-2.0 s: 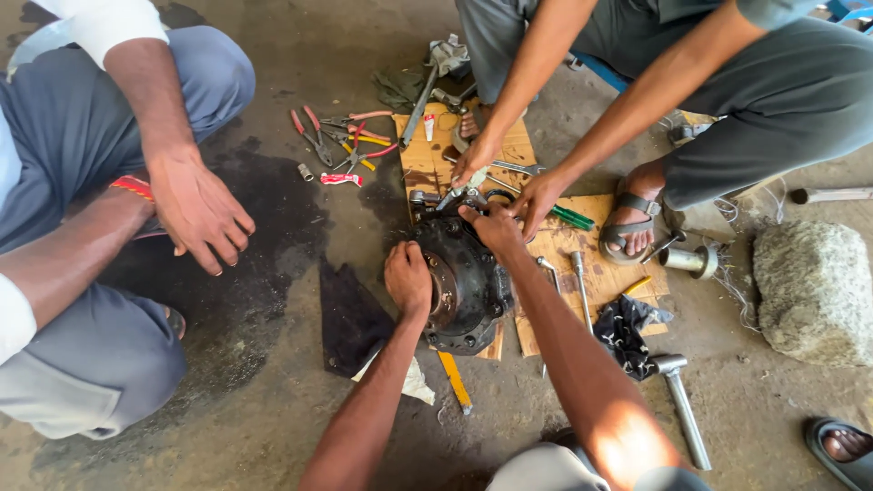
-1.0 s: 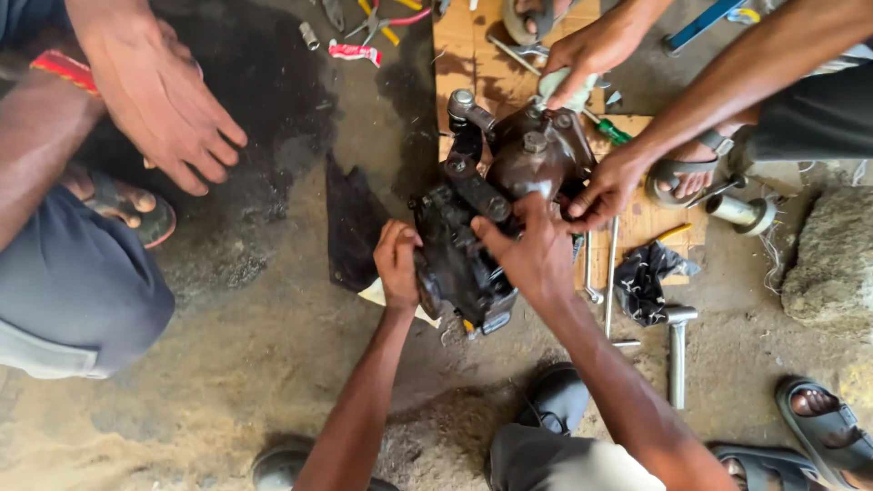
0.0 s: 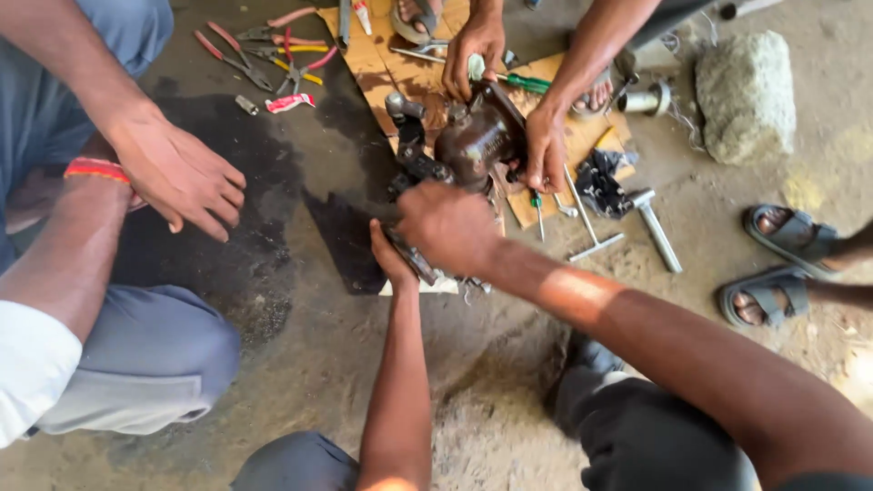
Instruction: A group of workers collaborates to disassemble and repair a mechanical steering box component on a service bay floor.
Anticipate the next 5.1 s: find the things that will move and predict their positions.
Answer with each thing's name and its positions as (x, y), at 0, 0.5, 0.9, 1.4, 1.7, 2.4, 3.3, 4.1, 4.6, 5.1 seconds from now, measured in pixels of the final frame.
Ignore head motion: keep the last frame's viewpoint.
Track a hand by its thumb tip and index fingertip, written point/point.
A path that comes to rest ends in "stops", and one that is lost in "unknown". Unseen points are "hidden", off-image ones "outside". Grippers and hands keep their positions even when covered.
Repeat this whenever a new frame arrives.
dark metal steering gearbox assembly: (453, 184) (462, 164) (465, 159) (460, 175) (449, 173) (429, 162) (442, 168) (442, 168) (433, 184) (433, 195)
left hand: (375, 227)/(391, 224) (405, 222)/(406, 217) (388, 235)/(393, 218) (398, 246)/(403, 234) (395, 251)/(395, 237) (375, 238)/(376, 222) (383, 262)/(393, 258) (394, 268)/(411, 275) (436, 261)/(380, 237) (393, 266)/(369, 246)
right hand: (410, 228)/(427, 208) (382, 243)/(377, 233) (388, 236)/(388, 232) (387, 262)/(382, 248) (404, 269)/(391, 261) (390, 259)/(384, 253) (368, 253)/(356, 250) (364, 257)/(338, 249) (478, 289)/(464, 297) (453, 300)/(444, 305)

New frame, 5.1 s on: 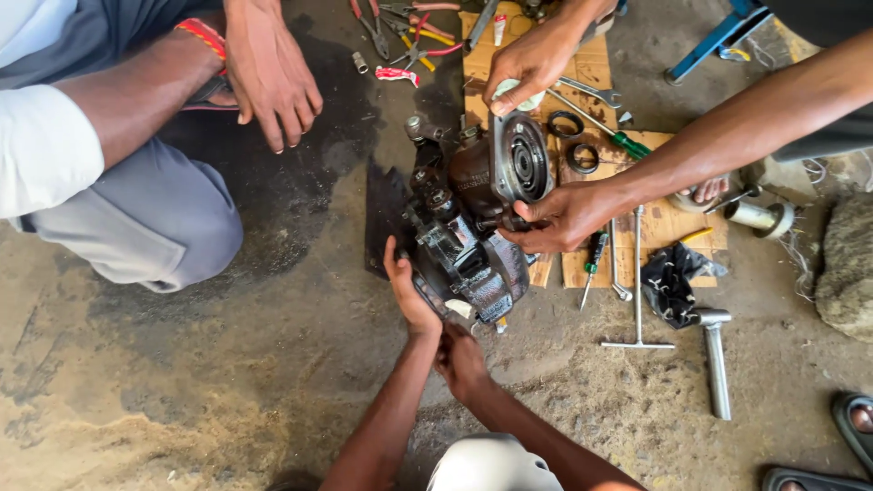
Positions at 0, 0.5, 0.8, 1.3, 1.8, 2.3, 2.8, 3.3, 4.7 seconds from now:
dark metal steering gearbox assembly: (475, 218) (467, 223) (465, 218) (460, 220) (461, 223) (458, 215) (462, 219) (460, 221) (525, 277)
left hand: (403, 262)/(394, 236) (402, 268)/(386, 242) (389, 251)/(398, 239) (388, 256)/(383, 239) (403, 269)/(375, 250) (408, 271)/(377, 256) (403, 264)/(380, 256) (391, 262)/(392, 254) (418, 279)/(410, 250)
right hand: (452, 324)/(441, 325) (442, 335)/(434, 331) (449, 353)/(437, 351) (393, 196)/(379, 178) (404, 197)/(395, 188) (401, 192)/(392, 182) (404, 195)/(397, 187) (405, 192)/(394, 186) (473, 244)/(476, 230)

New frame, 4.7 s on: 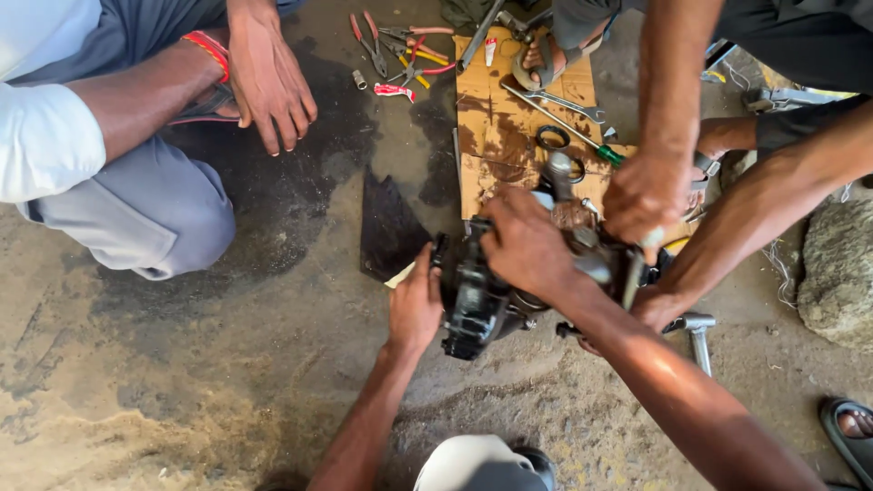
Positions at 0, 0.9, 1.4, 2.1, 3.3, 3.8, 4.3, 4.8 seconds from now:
dark metal steering gearbox assembly: (532, 270) (557, 285) (550, 288) (513, 249) (479, 326) (466, 341) (475, 330) (493, 317)
left hand: (432, 268)/(425, 242) (470, 258)/(462, 227) (466, 293)/(456, 271) (447, 333)/(442, 306) (418, 389)/(417, 367) (399, 352)/(414, 351) (410, 348)/(424, 359) (417, 339)/(434, 351)
right hand: (486, 233)/(488, 222) (539, 226)/(533, 203) (533, 187)/(561, 172) (447, 184)/(475, 166) (478, 398)/(475, 361) (471, 398)/(472, 376) (462, 406)/(455, 389) (486, 390)/(486, 379)

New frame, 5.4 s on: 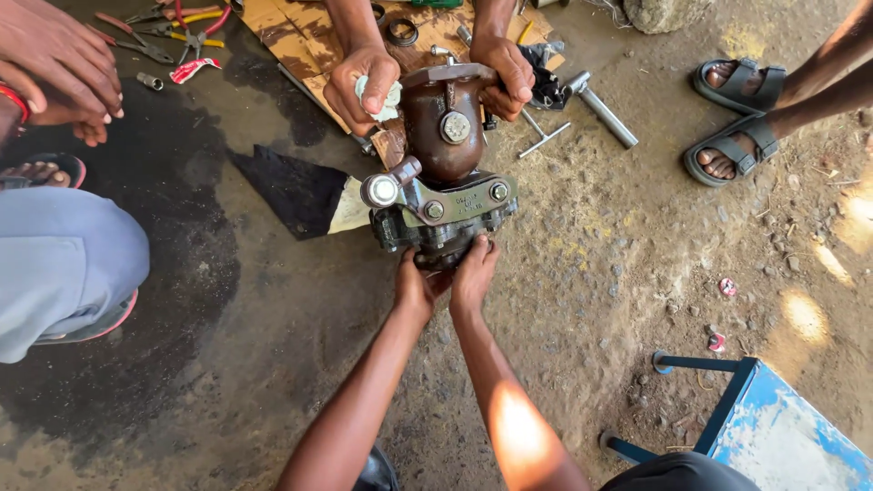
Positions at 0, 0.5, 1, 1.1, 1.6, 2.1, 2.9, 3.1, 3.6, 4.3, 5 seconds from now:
dark metal steering gearbox assembly: (443, 175) (425, 176) (431, 189) (431, 188) (432, 179) (429, 173) (413, 169) (414, 173) (417, 164) (393, 170) (393, 156)
left hand: (407, 252)/(431, 256) (425, 258)/(451, 265) (430, 260)/(433, 252) (429, 259)/(433, 252) (427, 273)/(402, 254) (428, 223)/(388, 197) (445, 257)/(432, 248) (451, 258)/(438, 250) (483, 236)/(492, 224) (477, 217)/(485, 200) (473, 204)/(475, 196)
right hand: (486, 237)/(482, 237) (485, 226)/(491, 215) (485, 231)/(486, 217) (485, 232)/(483, 217) (487, 224)/(491, 212) (491, 217)/(485, 215) (484, 208)/(470, 203) (497, 217)/(477, 218) (475, 208)/(476, 201) (463, 221)/(461, 202) (414, 253)/(418, 255)

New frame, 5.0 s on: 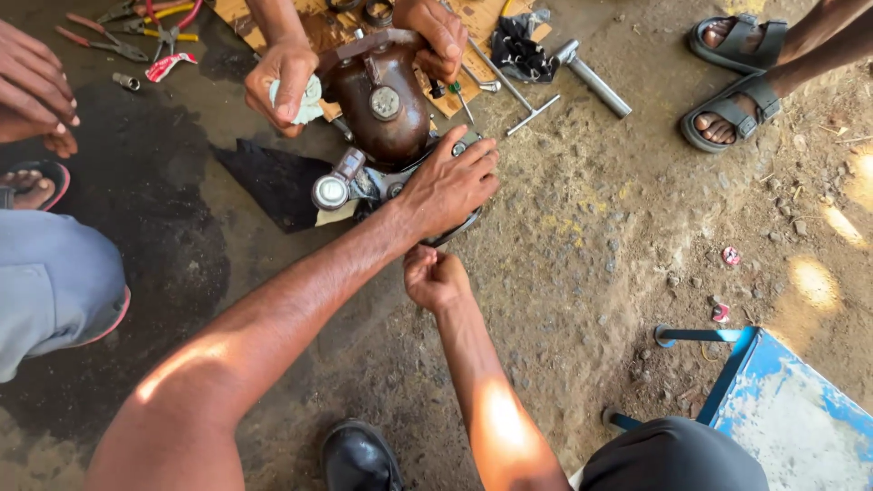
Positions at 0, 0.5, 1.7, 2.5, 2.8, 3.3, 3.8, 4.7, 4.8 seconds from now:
dark metal steering gearbox assembly: (398, 147) (398, 149) (403, 141) (400, 132) (408, 136) (409, 136) (421, 122) (402, 128) (404, 128)
left hand: (484, 192)/(485, 183) (479, 182)/(474, 176) (484, 179)/(480, 164) (480, 177)/(477, 158) (483, 175)/(485, 153) (399, 250)/(414, 249) (407, 234)/(411, 223) (397, 225)/(407, 212) (399, 227)/(410, 214)
right hand: (427, 247)/(432, 248) (415, 252)/(487, 202) (493, 206)/(472, 193) (481, 207)/(462, 197) (497, 201)/(477, 190) (479, 208)/(474, 199) (500, 197)/(470, 200) (439, 195)/(469, 181) (454, 198)/(469, 187)

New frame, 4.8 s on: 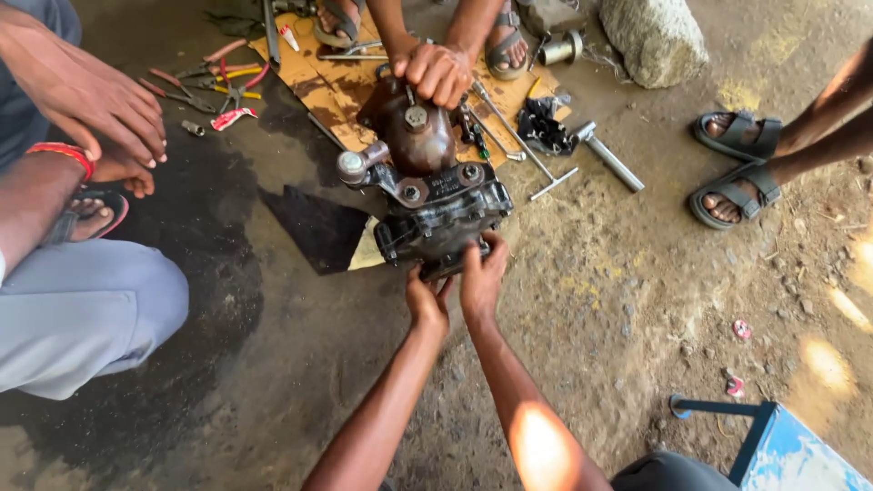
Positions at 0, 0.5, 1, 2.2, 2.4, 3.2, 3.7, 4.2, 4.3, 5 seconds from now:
dark metal steering gearbox assembly: (431, 177) (435, 181) (434, 179) (445, 196) (449, 204) (460, 229) (458, 215) (455, 219) (458, 215) (448, 185)
left hand: (418, 266)/(427, 255) (420, 281)/(437, 274) (422, 280)/(425, 270) (439, 271)/(455, 264) (430, 278)/(439, 271) (434, 288)/(441, 282) (444, 297)/(443, 288) (440, 287)/(436, 282) (433, 282)/(439, 277) (451, 284)/(435, 270)
right hand: (474, 240)/(486, 233) (454, 248)/(491, 232) (502, 238)/(491, 249) (496, 247)/(499, 237) (510, 248)/(494, 245) (505, 269)/(501, 263) (517, 245)/(496, 231) (505, 261)/(498, 259) (505, 259)/(501, 258) (509, 240)/(495, 238)

